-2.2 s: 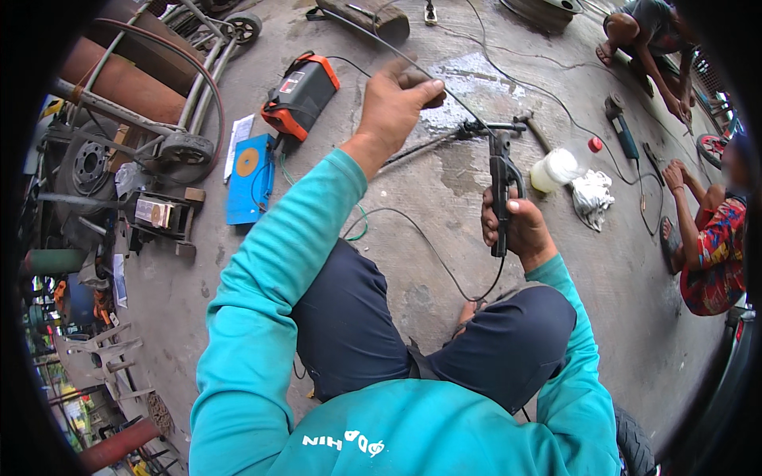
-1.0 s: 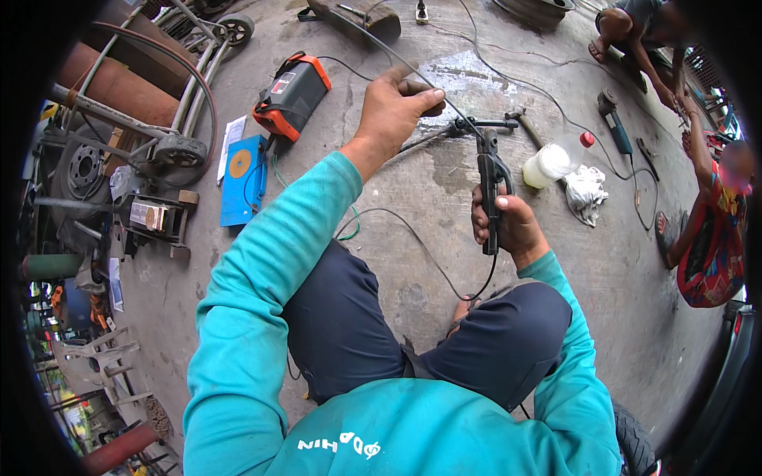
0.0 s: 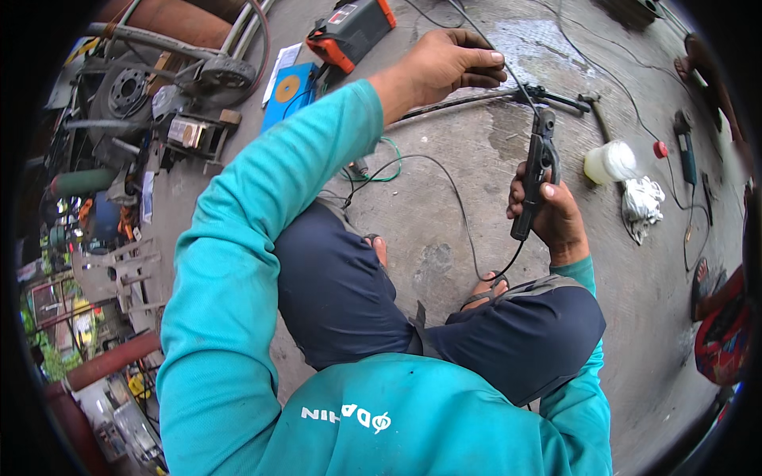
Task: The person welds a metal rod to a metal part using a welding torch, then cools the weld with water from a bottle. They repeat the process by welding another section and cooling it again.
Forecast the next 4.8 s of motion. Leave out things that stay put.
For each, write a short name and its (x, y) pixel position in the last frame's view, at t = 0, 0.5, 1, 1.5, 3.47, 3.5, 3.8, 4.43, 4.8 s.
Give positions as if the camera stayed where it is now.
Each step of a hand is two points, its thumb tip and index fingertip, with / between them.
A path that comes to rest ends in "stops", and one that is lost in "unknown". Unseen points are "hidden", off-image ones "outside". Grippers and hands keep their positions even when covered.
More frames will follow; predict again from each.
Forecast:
black welding electrode holder with electrode: (536, 169) (581, 205) (597, 223) (594, 258) (615, 249) (617, 247) (615, 244) (610, 246) (596, 278)
long metal rod with universal joint: (473, 99) (473, 99) (473, 99) (462, 80) (399, 30) (397, 27) (377, 7) (388, 13) (392, 40)
left hand: (499, 61)/(493, 59) (376, 109)/(376, 99) (407, 109)/(415, 122) (388, 97)/(398, 97) outside outside outside outside outside/(297, 0)
right hand: (551, 184)/(520, 169) (613, 215)/(577, 208) (618, 258)/(587, 244) (611, 285)/(584, 272) (599, 266)/(607, 254) (600, 265)/(607, 253) (595, 263)/(603, 250) (588, 266)/(597, 255) (579, 289)/(586, 284)

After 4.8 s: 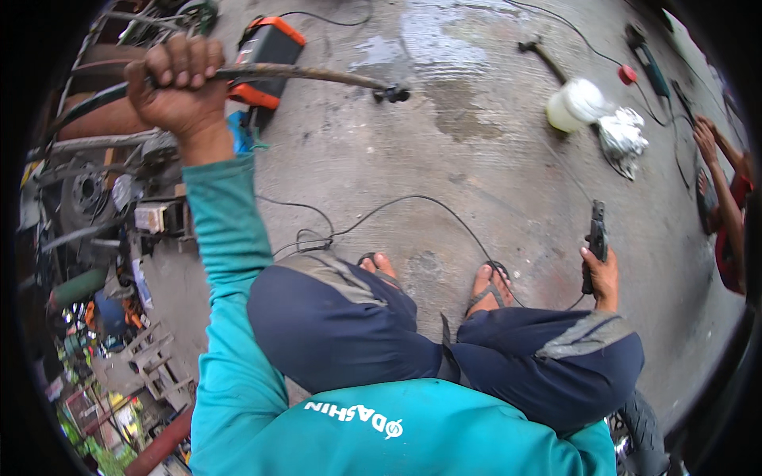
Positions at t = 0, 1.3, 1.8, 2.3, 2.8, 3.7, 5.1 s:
black welding electrode holder with electrode: (595, 243) (590, 291) (620, 228) (607, 225) (588, 221) stops
long metal rod with universal joint: (280, 70) (282, 64) (274, 73) (259, 87) (230, 129) (270, 97) (280, 172)
wooden-handled hammer: (551, 65) (551, 65) (551, 65) (551, 65) (561, 78) (650, 117) (439, 116)
left hand: (121, 74)/(161, 83) (141, 23)/(147, 51) (126, 41)/(140, 67) (123, 51)/(141, 77) (117, 107)/(141, 130) (126, 30)/(153, 63) (177, 190)/(223, 189)
right hand: (582, 251)/(588, 242) (562, 298)/(566, 299) (591, 238)/(595, 246) (596, 134)/(605, 127) (591, 130)/(592, 122) (637, 123)/(629, 112) (434, 128)/(445, 131)

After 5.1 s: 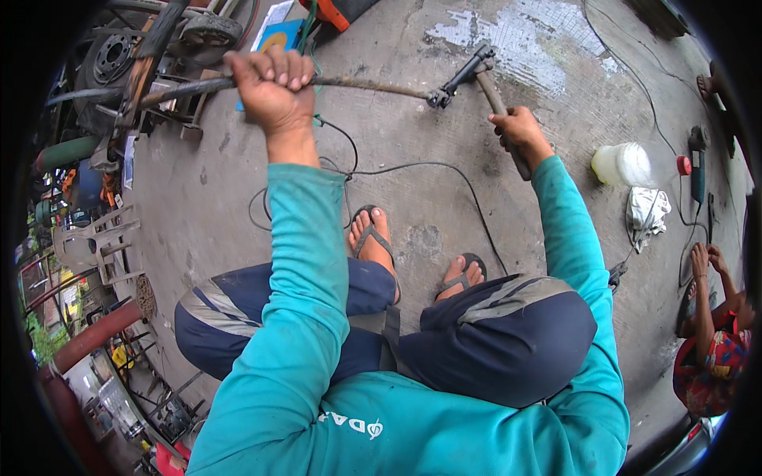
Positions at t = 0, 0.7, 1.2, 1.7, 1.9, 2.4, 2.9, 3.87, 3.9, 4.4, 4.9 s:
long metal rod with universal joint: (345, 82) (374, 73) (384, 78) (390, 79) (393, 79) (386, 80) (377, 81) (369, 88) (369, 88) (415, 52) (418, 45)
wooden-handled hammer: (499, 109) (517, 131) (483, 118) (494, 121) (492, 131) (486, 126) (480, 132) (481, 135) (481, 137) (508, 158) (484, 154)
left hand: (218, 59)/(267, 77) (258, 41)/(314, 63) (285, 40)/(333, 68) unknown
right hand: (489, 117)/(497, 125) (505, 141)/(513, 143) (492, 138)/(496, 117) (496, 148)/(505, 126) (496, 154)/(505, 134) (487, 150)/(497, 128) (484, 153)/(494, 134) (480, 153)/(492, 139) (481, 154)/(493, 140) (497, 166)/(510, 163) (485, 177)/(496, 162)

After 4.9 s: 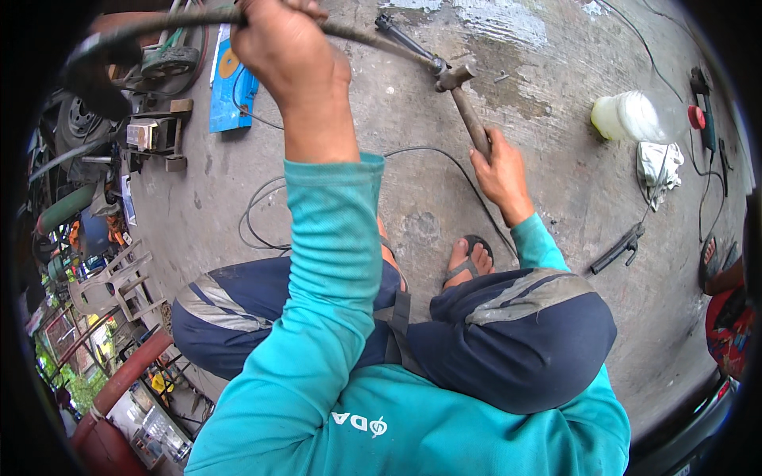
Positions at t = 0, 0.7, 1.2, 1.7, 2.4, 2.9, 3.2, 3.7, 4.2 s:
black welding electrode holder with electrode: (618, 249) (618, 249) (618, 249) (618, 249) (618, 249) (618, 249) (618, 249) (614, 251) (638, 260)
long metal rod with universal joint: (342, 31) (320, 86) (314, 73) (327, 47) (336, 58) (340, 39) (341, 30) (354, 11) (336, 10)
wooden-handled hammer: (472, 124) (502, 112) (498, 93) (512, 122) (531, 177) (537, 164) (542, 166) (547, 176) (547, 176)
left hand: outside/(282, 5) (180, 107)/(216, 115) (191, 85)/(217, 101) (198, 47)/(224, 65) (198, 79)/(228, 100) (173, 84)/(220, 83) (194, 29)/(226, 53) outside/(225, 3) outside
right hand: (474, 151)/(484, 132) (493, 130)/(508, 114) (505, 122)/(513, 101) (507, 155)/(522, 138) (528, 207)/(539, 194) (543, 194)/(552, 176) (554, 197)/(566, 182) (593, 264)/(598, 276) (627, 255)/(629, 254)

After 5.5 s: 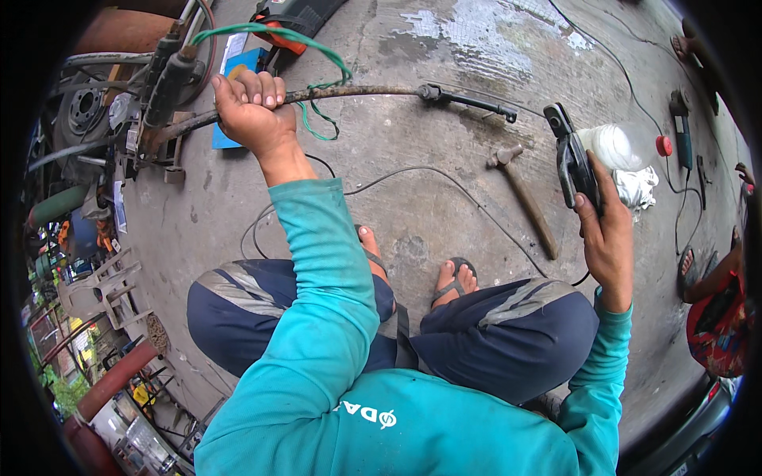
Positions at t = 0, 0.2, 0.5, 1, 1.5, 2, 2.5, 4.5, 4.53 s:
left hand: (210, 80)/(241, 103) (213, 77)/(240, 103) (227, 60)/(252, 91) (228, 78)/(247, 105) (230, 87)/(245, 111) (227, 96)/(242, 118) (228, 98)/(241, 118) (228, 90)/(239, 116) (228, 91)/(238, 116)

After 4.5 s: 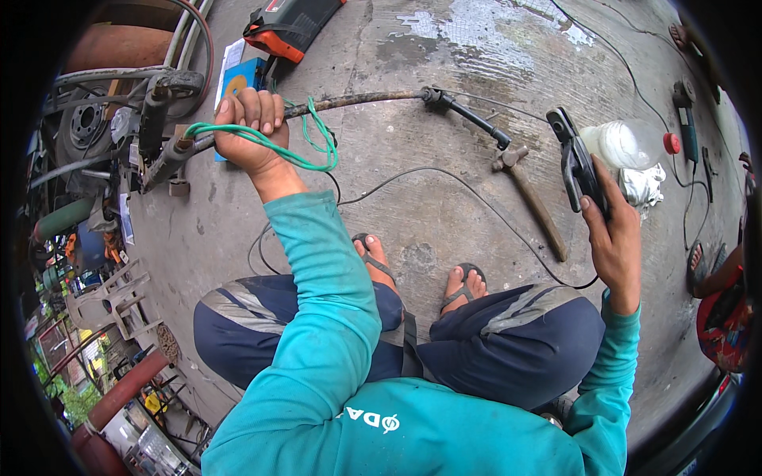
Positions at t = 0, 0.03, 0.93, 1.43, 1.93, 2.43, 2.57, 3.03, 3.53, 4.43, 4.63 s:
right hand: (589, 200)/(596, 158) (589, 199)/(595, 157) (585, 195)/(590, 156) (582, 192)/(587, 155) (583, 190)/(588, 151) (588, 189)/(594, 151) (585, 191)/(592, 151) (584, 190)/(589, 151) (582, 188)/(586, 151) stops

